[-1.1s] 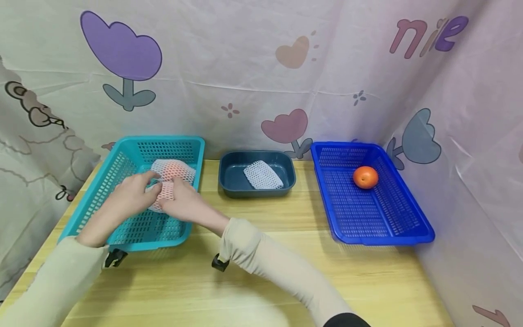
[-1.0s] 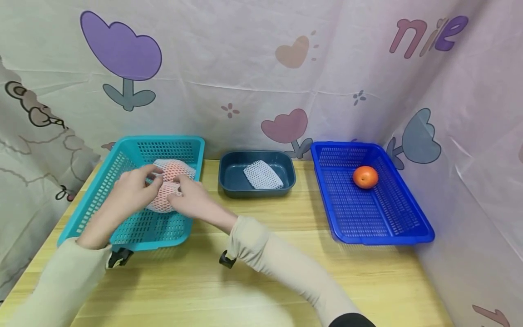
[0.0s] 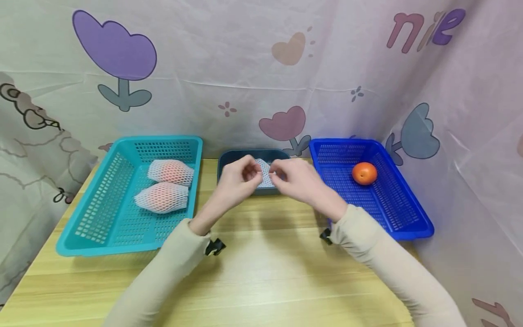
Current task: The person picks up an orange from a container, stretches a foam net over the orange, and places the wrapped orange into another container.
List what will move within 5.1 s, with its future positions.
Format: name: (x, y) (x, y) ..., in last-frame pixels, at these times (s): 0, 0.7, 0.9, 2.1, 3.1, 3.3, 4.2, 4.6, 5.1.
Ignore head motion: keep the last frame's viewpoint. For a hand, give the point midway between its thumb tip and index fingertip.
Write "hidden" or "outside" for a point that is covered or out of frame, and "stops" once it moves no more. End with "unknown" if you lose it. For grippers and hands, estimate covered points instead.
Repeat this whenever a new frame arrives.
orange: (364, 174) (364, 174) (364, 174) (356, 176) (337, 136) (319, 142) (260, 202) (257, 215) (256, 218)
left hand: (254, 172) (342, 162) (351, 168) (352, 176) (339, 130) (317, 141) (256, 205) (252, 218) (252, 222)
right hand: (266, 174) (359, 157) (362, 165) (348, 179) (332, 134) (311, 140) (252, 203) (251, 216) (251, 220)

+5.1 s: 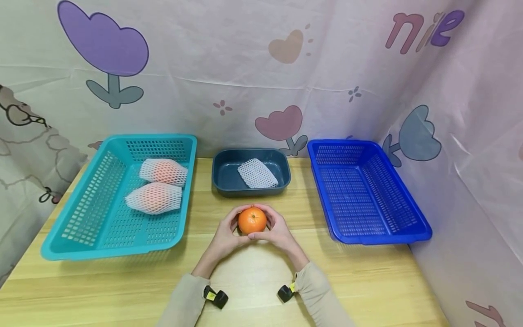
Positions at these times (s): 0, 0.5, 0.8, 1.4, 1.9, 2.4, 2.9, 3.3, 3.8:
white foam net sleeve: (257, 174) (257, 174) (257, 174) (257, 174) (257, 174) (253, 173) (255, 172) (255, 163) (248, 157)
right hand: (246, 222) (246, 219) (246, 219) (251, 214) (260, 169) (259, 172) (265, 179) (263, 167) (255, 167)

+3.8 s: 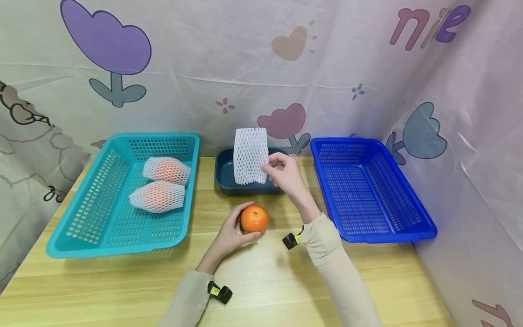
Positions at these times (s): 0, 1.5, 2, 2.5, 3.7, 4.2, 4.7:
white foam net sleeve: (251, 155) (238, 211) (243, 210) (251, 217) (254, 221) stops
right hand: (258, 166) (246, 195) (250, 197) (257, 195) (262, 203) (263, 206) (262, 208)

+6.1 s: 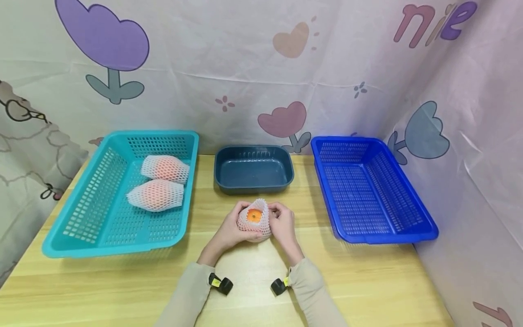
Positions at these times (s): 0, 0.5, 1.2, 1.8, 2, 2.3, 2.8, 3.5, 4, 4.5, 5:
orange: (254, 220) (253, 223) (252, 223) (250, 215) (251, 213) (255, 209) (255, 208) (259, 206) (261, 204) (265, 200) (266, 200)
white foam net sleeve: (254, 223) (254, 223) (254, 222) (250, 210) (252, 208) (255, 204) (256, 201) (259, 201) (261, 201) (265, 199) (265, 199)
left hand: (252, 222) (251, 229) (250, 226) (243, 208) (244, 209) (246, 213) (244, 210) (243, 207) (240, 204) (240, 207) (243, 216)
right hand: (261, 211) (260, 212) (256, 212) (249, 217) (251, 215) (255, 211) (256, 209) (260, 206) (263, 204) (269, 200) (268, 201)

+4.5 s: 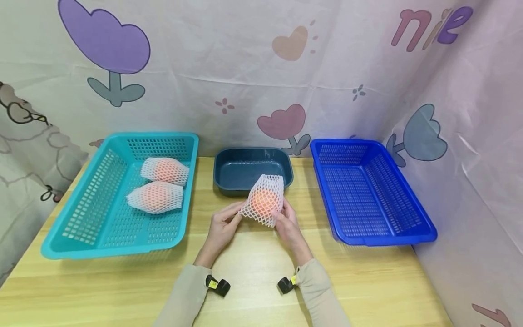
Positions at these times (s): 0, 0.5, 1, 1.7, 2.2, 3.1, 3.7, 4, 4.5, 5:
orange: (265, 202) (265, 202) (253, 209) (244, 204) (244, 205) (246, 208) (257, 207) (260, 205) (265, 202) (255, 208)
white foam net sleeve: (264, 201) (264, 201) (253, 207) (244, 202) (246, 203) (247, 207) (256, 207) (259, 205) (264, 203) (255, 205)
right hand: (268, 201) (267, 203) (255, 210) (250, 215) (257, 220) (260, 214) (258, 207) (263, 205) (266, 203) (255, 211)

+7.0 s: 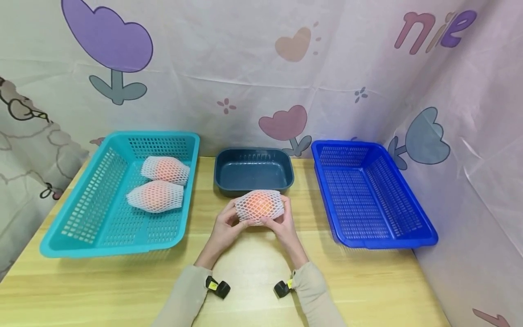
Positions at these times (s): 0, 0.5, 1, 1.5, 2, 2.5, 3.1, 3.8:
left hand: (247, 216) (243, 216) (243, 210) (245, 208) (246, 198) (246, 200) (247, 198) (247, 204)
right hand: (262, 208) (266, 203) (258, 210) (261, 204) (261, 196) stops

